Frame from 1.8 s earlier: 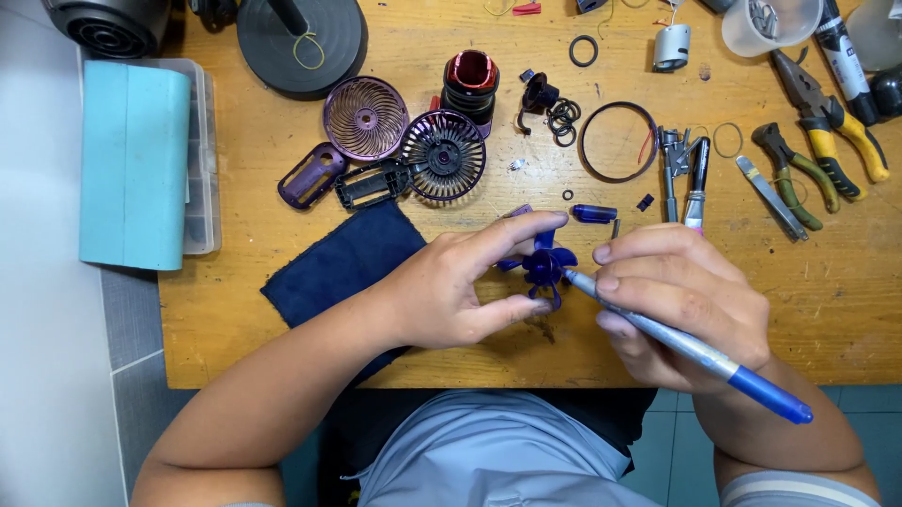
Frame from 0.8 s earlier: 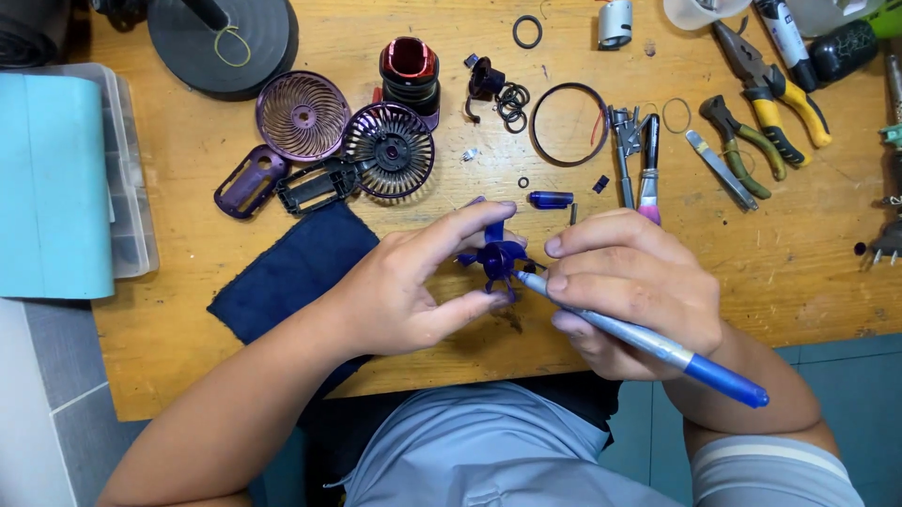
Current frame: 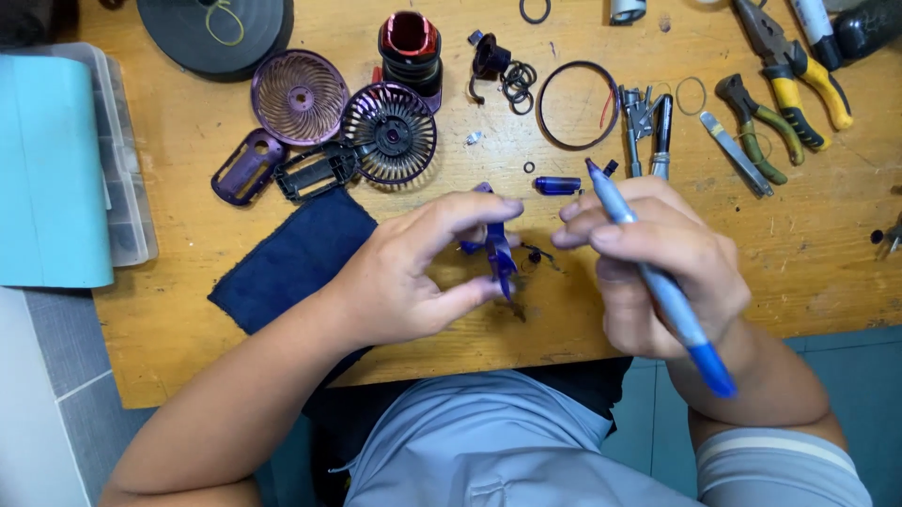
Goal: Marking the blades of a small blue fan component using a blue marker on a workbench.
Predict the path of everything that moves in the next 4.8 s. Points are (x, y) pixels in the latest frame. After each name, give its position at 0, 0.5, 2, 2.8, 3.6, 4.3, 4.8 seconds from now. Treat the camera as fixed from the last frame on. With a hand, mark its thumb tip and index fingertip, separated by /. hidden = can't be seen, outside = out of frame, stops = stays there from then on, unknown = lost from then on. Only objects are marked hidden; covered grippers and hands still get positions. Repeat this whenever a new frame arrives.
small blue fan impeller: (498, 249) (506, 261) (500, 241) (507, 251) (508, 317) (499, 231) (505, 231)
blue and silver marker: (658, 277) (575, 242) (649, 249) (703, 288) (716, 296) (684, 275) (645, 308)
left hand: (499, 284)/(510, 211) (498, 282)/(519, 229) (493, 274)/(510, 196) (493, 284)/(490, 191) (464, 389)/(484, 344) (498, 270)/(492, 185) (511, 262)/(496, 186)
right hand: (609, 261)/(601, 238) (518, 319)/(534, 206) (604, 247)/(634, 203) (626, 284)/(617, 247) (655, 293)/(656, 261) (608, 278)/(597, 241) (564, 285)/(562, 256)

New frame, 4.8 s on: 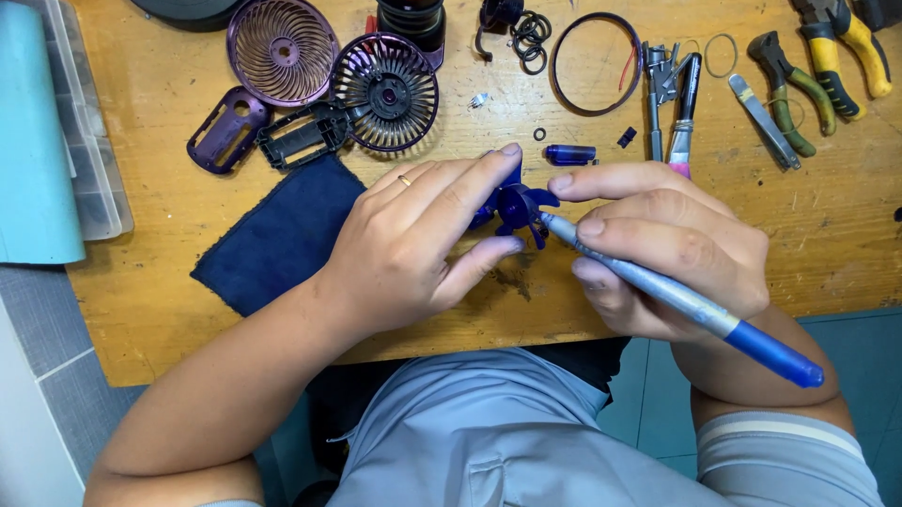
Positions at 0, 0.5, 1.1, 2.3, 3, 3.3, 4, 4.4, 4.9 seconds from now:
small blue fan impeller: (516, 206) (513, 208) (508, 209) (512, 227) (511, 229) stops
blue and silver marker: (676, 297) (659, 289) (667, 288) (682, 308) (686, 317) (679, 326) (693, 329) (692, 321) (693, 320)
left hand: (521, 240)/(508, 154) (517, 234)/(501, 160) (513, 229)/(497, 157) (515, 251)/(510, 174) (512, 252)/(509, 177) (509, 259)/(511, 183) (504, 280)/(514, 190) (501, 276)/(514, 190) (495, 273)/(510, 189)
right hand: (583, 270)/(581, 235) (566, 256)/(570, 226) (573, 251)/(573, 232) (578, 274)/(577, 248) (577, 287)/(573, 262) (572, 298)/(568, 269) (588, 309)/(577, 275) stops

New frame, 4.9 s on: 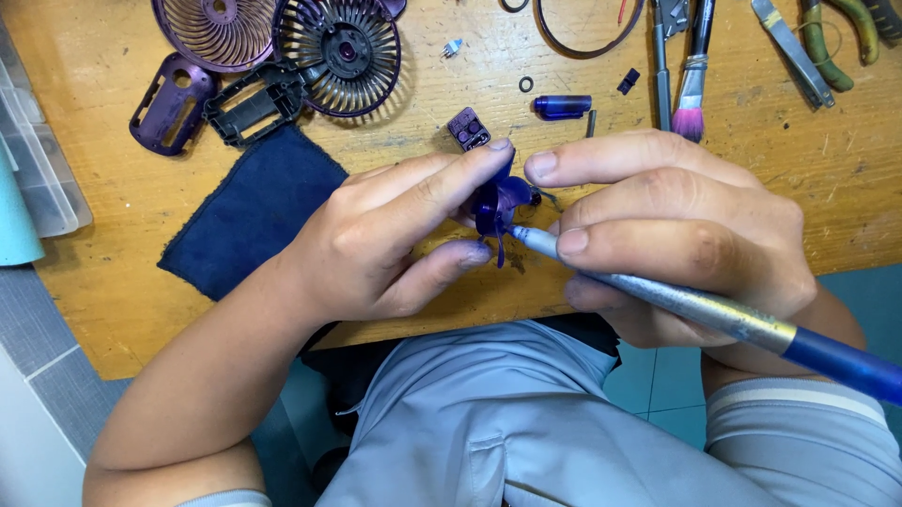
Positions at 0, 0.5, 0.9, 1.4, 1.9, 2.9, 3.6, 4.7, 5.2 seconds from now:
small blue fan impeller: (495, 207) (498, 210) (500, 210) (498, 208) (501, 207) (494, 201) (485, 176) (484, 162) (507, 194)
blue and silver marker: (708, 308) (705, 321) (713, 332) (703, 323) (694, 317) (718, 211) (713, 264) (653, 273) (643, 144)
left hand: (479, 252)/(490, 154) (482, 256)/(496, 153) (485, 257)/(497, 158) (483, 254)/(495, 157) (486, 251)/(498, 156) (462, 240)/(488, 116) (451, 204)/(462, 72) (468, 201)/(451, 65) (482, 240)/(466, 90)
right hand: (582, 290)/(571, 249) (572, 287)/(579, 249) (570, 293)/(578, 262) (575, 292)/(572, 264) (569, 283)/(568, 253) (653, 188)/(656, 149) (616, 252)/(594, 195) (548, 255)/(537, 207) (571, 216)/(581, 88)

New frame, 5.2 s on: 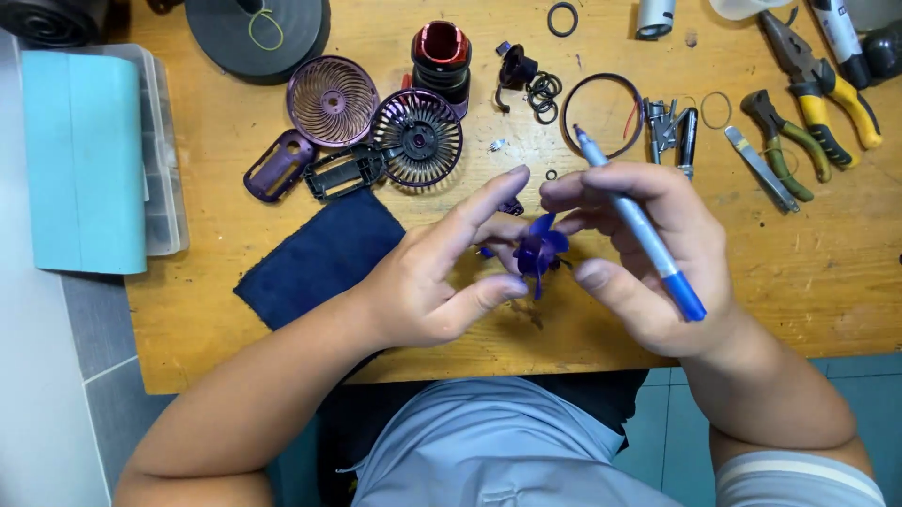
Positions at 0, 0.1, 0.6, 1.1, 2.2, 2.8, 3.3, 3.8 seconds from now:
small blue fan impeller: (537, 252) (542, 261) (534, 254) (524, 248) (514, 233) (521, 265) stops
blue and silver marker: (638, 223) (624, 226) (623, 237) (604, 260) (687, 308) (711, 304) (699, 314) (687, 320)
left hand: (515, 286)/(513, 177) (524, 297)/(521, 189) (527, 322)/(523, 170) (524, 294)/(533, 193) (518, 280)/(522, 181) (518, 291)/(530, 218) (528, 295)/(530, 214) (530, 293)/(533, 210)
right hand: (586, 270)/(595, 183) (584, 274)/(575, 186) (561, 278)/(579, 196) (525, 301)/(566, 233) (604, 297)/(607, 263) (628, 309)/(605, 274) (612, 310)/(604, 274) (593, 317)/(585, 280)

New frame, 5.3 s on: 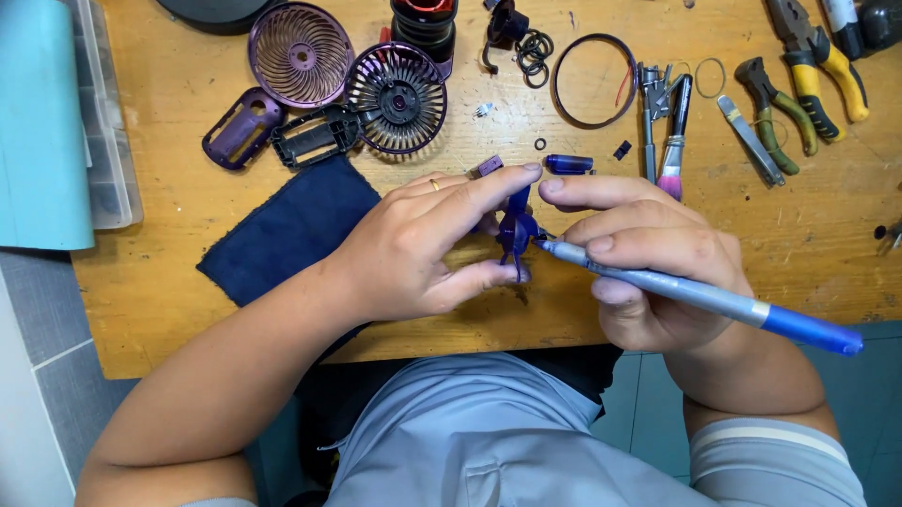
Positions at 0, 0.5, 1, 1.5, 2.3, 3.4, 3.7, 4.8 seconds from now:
blue and silver marker: (696, 293) (680, 308) (668, 319) (675, 316) (674, 315) (660, 309) (664, 307) (671, 310)
left hand: (523, 278)/(526, 172) (523, 276)/(523, 170) (524, 289)/(518, 170) (523, 280)/(520, 171) (526, 269)/(524, 174) (525, 250)/(517, 167) stops
right hand: (608, 288)/(599, 248) (591, 298)/(582, 261) (582, 302)/(572, 265) (585, 304)/(577, 264) (580, 296)/(579, 259) (571, 272)/(573, 243) stops

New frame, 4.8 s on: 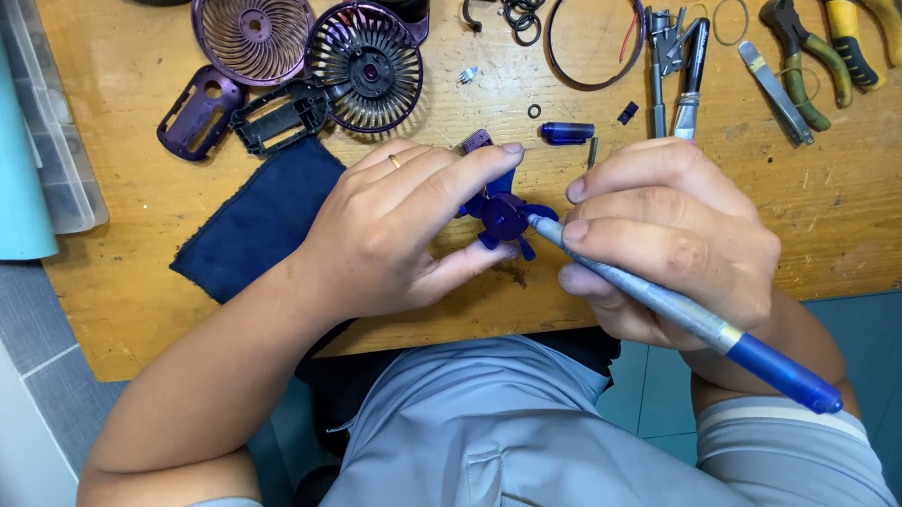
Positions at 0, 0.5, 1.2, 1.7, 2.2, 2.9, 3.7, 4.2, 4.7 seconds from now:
blue and silver marker: (681, 310) (692, 312) (686, 319) (684, 319) (685, 314) (694, 309) (687, 293) (692, 307) (727, 333)
left hand: (518, 236)/(508, 154) (519, 248)/(502, 152) (517, 247)/(507, 157) (519, 244)/(507, 154) (519, 246)/(506, 153) (518, 272)/(497, 149) (517, 289)/(501, 160) (520, 277)/(501, 157) (504, 236)/(494, 164)
right hand: (566, 272)/(565, 238) (581, 286)/(572, 246) (568, 281)/(569, 245) (571, 287)/(562, 249) (570, 279)/(564, 244) (580, 281)/(568, 248) (569, 272)/(560, 234) (579, 279)/(568, 250) (617, 321)/(608, 278)

